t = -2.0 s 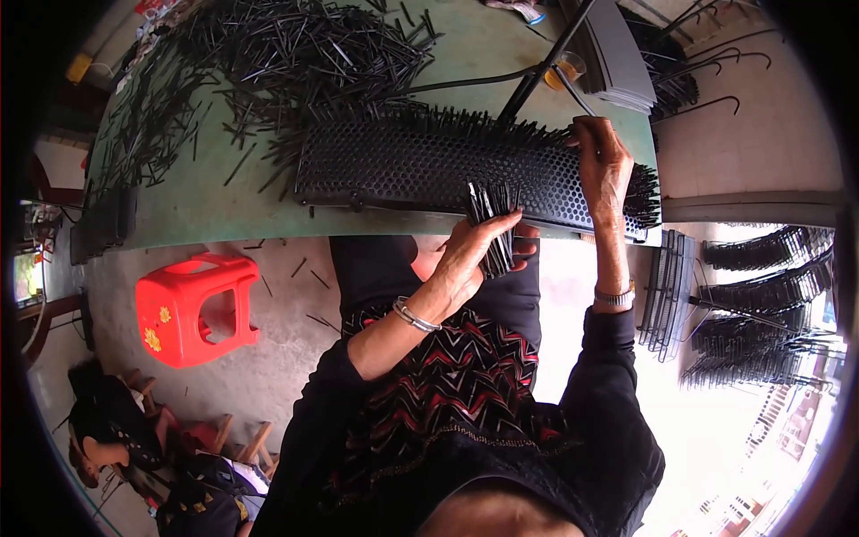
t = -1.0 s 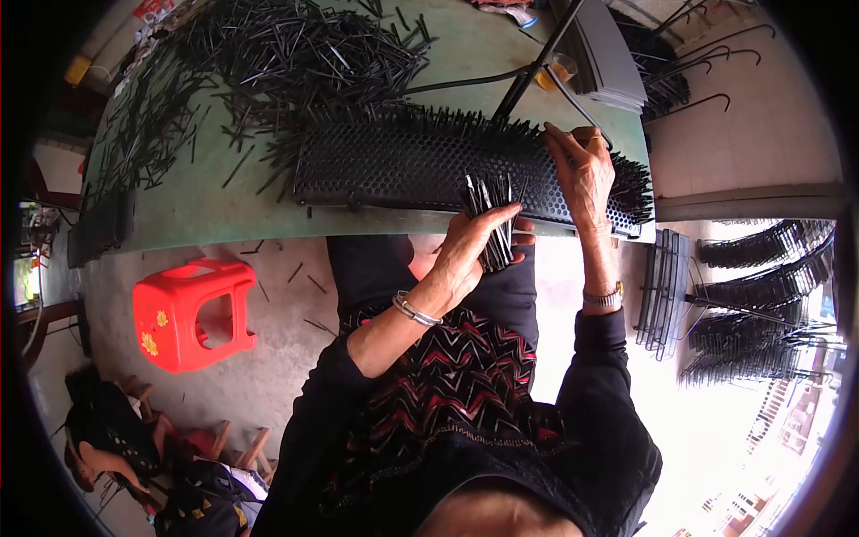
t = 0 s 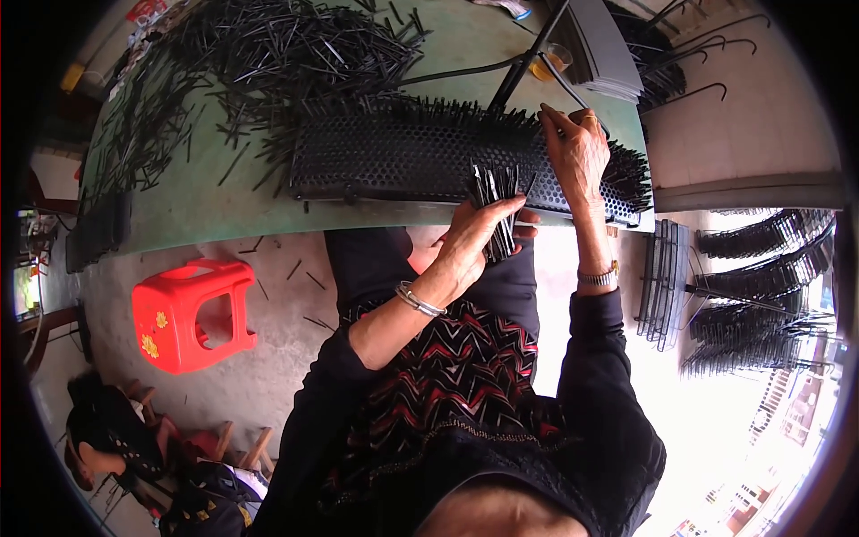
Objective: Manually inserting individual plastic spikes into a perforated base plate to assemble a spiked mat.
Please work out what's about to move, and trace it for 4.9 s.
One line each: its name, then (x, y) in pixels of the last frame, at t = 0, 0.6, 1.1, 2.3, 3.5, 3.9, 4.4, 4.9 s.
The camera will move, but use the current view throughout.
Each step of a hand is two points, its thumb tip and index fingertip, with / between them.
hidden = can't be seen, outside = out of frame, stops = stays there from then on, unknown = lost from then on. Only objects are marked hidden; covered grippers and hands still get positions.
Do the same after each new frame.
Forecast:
left hand: (518, 197)/(520, 198) (519, 190)/(521, 191) (527, 200)/(532, 198) (524, 195)/(527, 200) (533, 205)/(536, 210) (528, 195)/(529, 201) (532, 199)/(533, 202) (532, 200)/(535, 208)
right hand: (546, 120)/(548, 107) (550, 140)/(553, 126) (537, 179)/(532, 174) (558, 129)/(555, 118) (546, 183)/(537, 176) (598, 153)/(590, 147) (595, 132)/(593, 124) (590, 127)/(586, 120)

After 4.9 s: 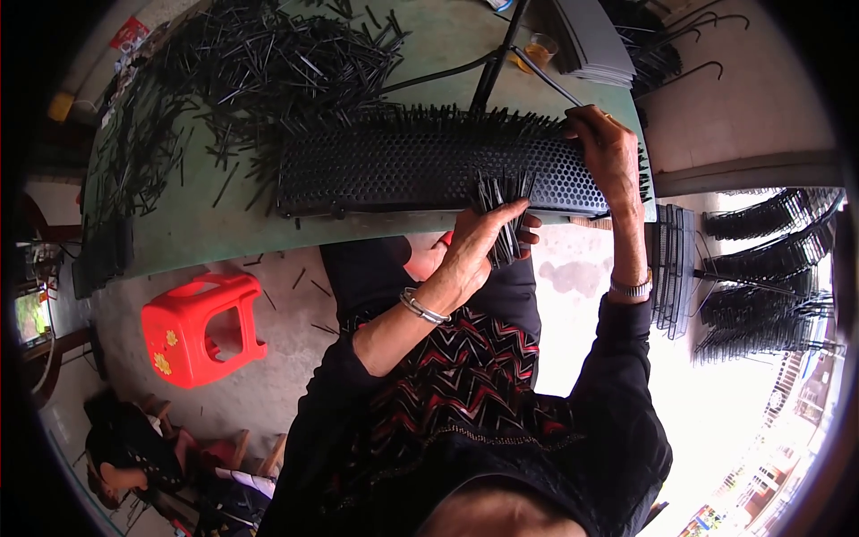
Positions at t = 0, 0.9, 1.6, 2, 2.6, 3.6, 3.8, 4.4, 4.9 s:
right hand: (579, 120)/(574, 113) (556, 132)/(551, 121) (558, 133)/(557, 121) (551, 126)/(556, 118) (545, 188)/(539, 184) (599, 126)/(595, 121) (595, 122)/(589, 118) (572, 131)/(570, 119) (575, 131)/(574, 120)

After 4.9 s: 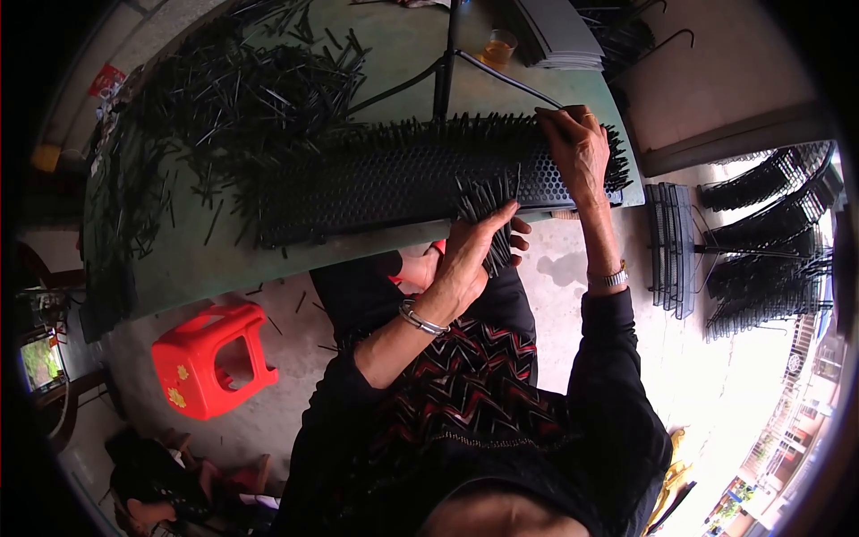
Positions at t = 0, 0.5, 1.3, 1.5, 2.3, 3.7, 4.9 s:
bundle of black plastic spikes: (490, 220) (492, 221) (495, 220) (499, 221) (493, 219) (511, 225) (509, 228)
left hand: (511, 204)/(517, 213) (515, 205)/(520, 211) (518, 202)/(526, 209) (522, 207)/(527, 212) (521, 205)/(525, 208) (534, 213)/(541, 218) (529, 213)/(535, 218)
right hand: (544, 124)/(542, 112) (538, 128)/(542, 112) (576, 118)/(576, 110) (560, 123)/(560, 112) (571, 161)/(568, 159) (546, 194)/(543, 193) (598, 131)/(596, 123)

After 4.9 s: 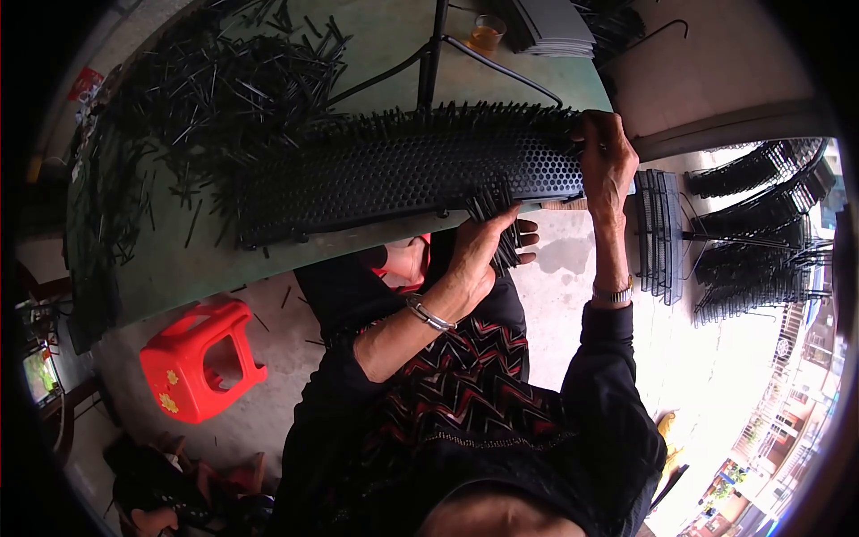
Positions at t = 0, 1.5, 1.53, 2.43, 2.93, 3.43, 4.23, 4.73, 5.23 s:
left hand: (518, 206)/(524, 209) (520, 202)/(527, 213) (521, 202)/(527, 213) (527, 213)/(535, 215) (526, 219)/(533, 219) (524, 203)/(529, 208) (526, 206)/(530, 214) (522, 209)/(526, 215) (530, 213)/(538, 220)
right hand: (589, 121)/(588, 113) (560, 128)/(562, 116) (559, 130)/(561, 117) (539, 189)/(533, 185) (548, 191)/(540, 191) (603, 141)/(603, 134) (568, 131)/(570, 124) (572, 141)/(578, 123) (546, 187)/(541, 186)

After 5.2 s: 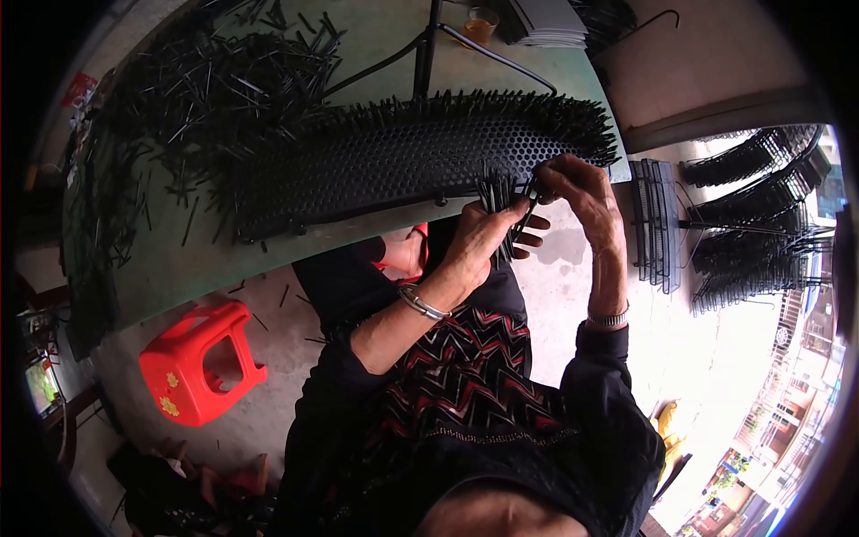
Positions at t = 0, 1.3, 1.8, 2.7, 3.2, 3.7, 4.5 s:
left hand: (529, 199)/(537, 207) (513, 194)/(524, 199) (511, 187)/(517, 196) (519, 196)/(526, 203) (518, 194)/(525, 201) (525, 195)/(532, 203) (536, 205)/(544, 212)
right hand: (545, 173)/(539, 173) (556, 113)/(552, 103) (541, 116)/(545, 102) (587, 121)/(588, 114) (564, 120)/(561, 110) (537, 169)/(533, 159) (553, 187)/(548, 186)

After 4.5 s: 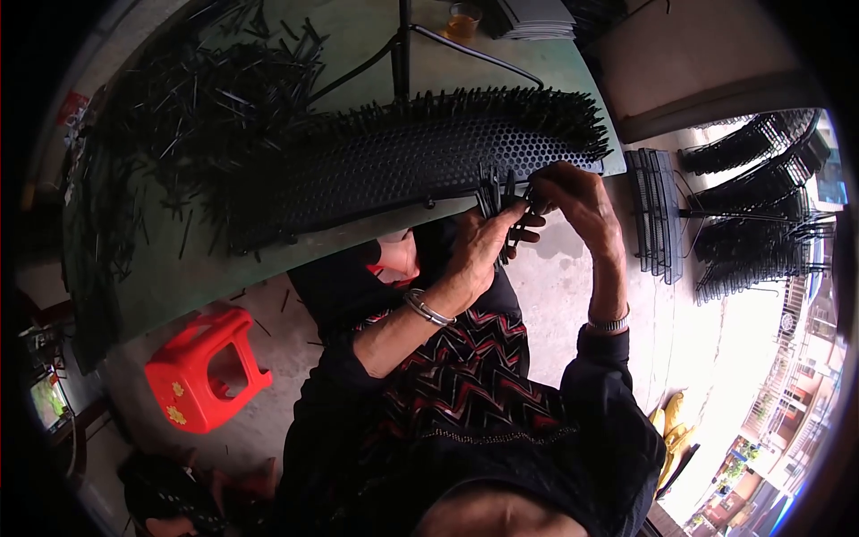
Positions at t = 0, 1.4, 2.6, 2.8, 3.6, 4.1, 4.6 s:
bundle of black plastic spikes: (501, 208) (499, 214) (500, 212) (497, 213) (498, 207) (507, 213) (512, 223)
left hand: (524, 202)/(534, 209) (517, 199)/(529, 202) (519, 201)/(528, 206) (516, 201)/(525, 208) (517, 198)/(523, 205) (527, 208)/(532, 214) (537, 220)/(542, 223)
right hand: (542, 183)/(537, 182) (614, 139)/(614, 132) (606, 137)/(605, 128) (588, 139)/(586, 131) (594, 135)/(598, 129) (591, 146)/(599, 138) (551, 193)/(548, 196)

